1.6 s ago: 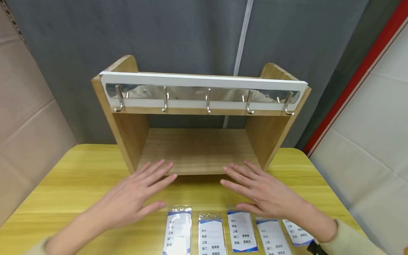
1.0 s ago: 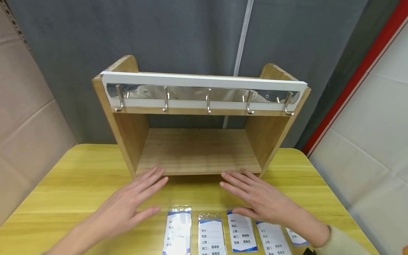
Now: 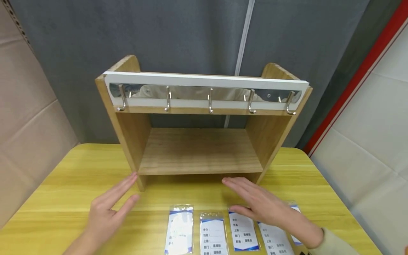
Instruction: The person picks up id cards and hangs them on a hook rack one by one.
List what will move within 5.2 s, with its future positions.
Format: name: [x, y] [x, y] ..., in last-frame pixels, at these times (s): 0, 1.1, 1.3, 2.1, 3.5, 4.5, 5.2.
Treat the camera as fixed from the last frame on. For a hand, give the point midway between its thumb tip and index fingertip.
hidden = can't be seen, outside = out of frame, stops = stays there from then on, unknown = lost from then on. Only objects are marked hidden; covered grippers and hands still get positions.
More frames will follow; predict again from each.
left hand: [134, 190] [131, 168] [133, 166] [138, 159] [137, 163] stops
right hand: [226, 197] [217, 207] [213, 209] [200, 212] [186, 212] [186, 215] [185, 216]

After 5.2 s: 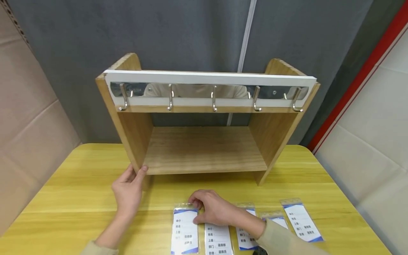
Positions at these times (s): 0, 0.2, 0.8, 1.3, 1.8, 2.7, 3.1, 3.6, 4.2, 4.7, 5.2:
white and blue ID card in clear sleeve: [185, 229] [184, 229] [184, 227] [183, 225] [184, 217] [186, 199] [185, 191] [185, 175] [185, 161] [180, 151] [175, 141]
right hand: [189, 216] [188, 214] [187, 210] [187, 207] [189, 202] [192, 187] [191, 181] [194, 165] [194, 150] [189, 141] [184, 131]

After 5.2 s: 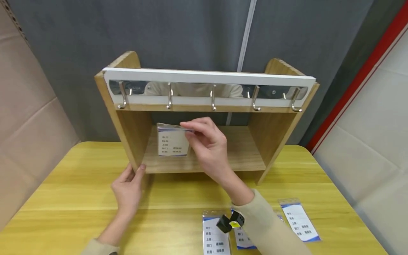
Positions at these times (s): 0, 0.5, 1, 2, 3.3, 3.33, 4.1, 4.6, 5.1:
white and blue ID card in clear sleeve: [173, 140] [162, 139] [147, 139] [130, 132] [122, 130] [122, 130] [119, 132] [126, 129] [129, 126]
right hand: [183, 130] [170, 128] [155, 126] [137, 120] [132, 112] [132, 112] [130, 110] [135, 110] [139, 114]

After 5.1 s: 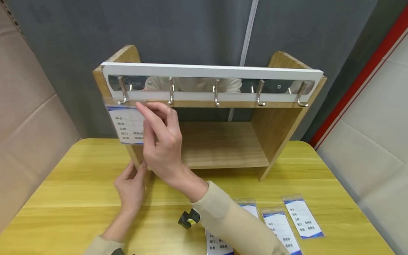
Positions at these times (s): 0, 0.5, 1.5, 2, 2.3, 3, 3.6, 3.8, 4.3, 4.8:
white and blue ID card in clear sleeve: [217, 241] [217, 241] [217, 241] [217, 241] [217, 241] [217, 241] [217, 241] [217, 241] [225, 234] [223, 232]
right hand: [140, 111] [151, 127] [209, 163] [217, 172] [216, 179] [216, 194] [219, 211] [220, 213] [220, 218] [220, 219]

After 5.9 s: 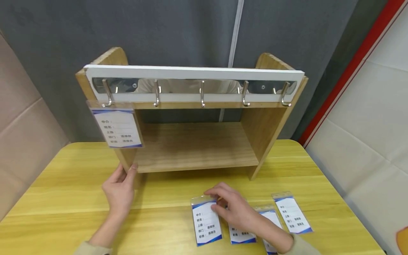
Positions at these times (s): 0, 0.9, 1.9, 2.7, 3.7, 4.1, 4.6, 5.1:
white and blue ID card in clear sleeve: [207, 221] [203, 218] [195, 203] [184, 187] [169, 158] [163, 148] [158, 136] [154, 132]
right hand: [207, 203] [205, 201] [200, 187] [192, 174] [178, 144] [173, 133] [168, 118] [162, 111]

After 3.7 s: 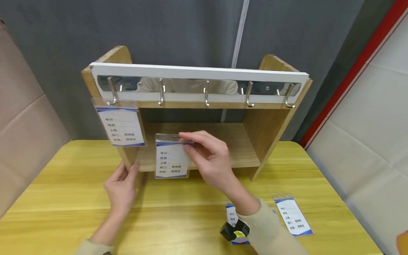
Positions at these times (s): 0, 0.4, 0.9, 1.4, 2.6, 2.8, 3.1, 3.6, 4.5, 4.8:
white and blue ID card in clear sleeve: [173, 157] [168, 147] [163, 135] [160, 131] [160, 135] [160, 134] [160, 135] [162, 134] [164, 128] [163, 127]
right hand: [181, 144] [177, 133] [172, 118] [167, 110] [165, 106] [165, 106] [165, 105] [166, 105] [174, 106] [177, 108]

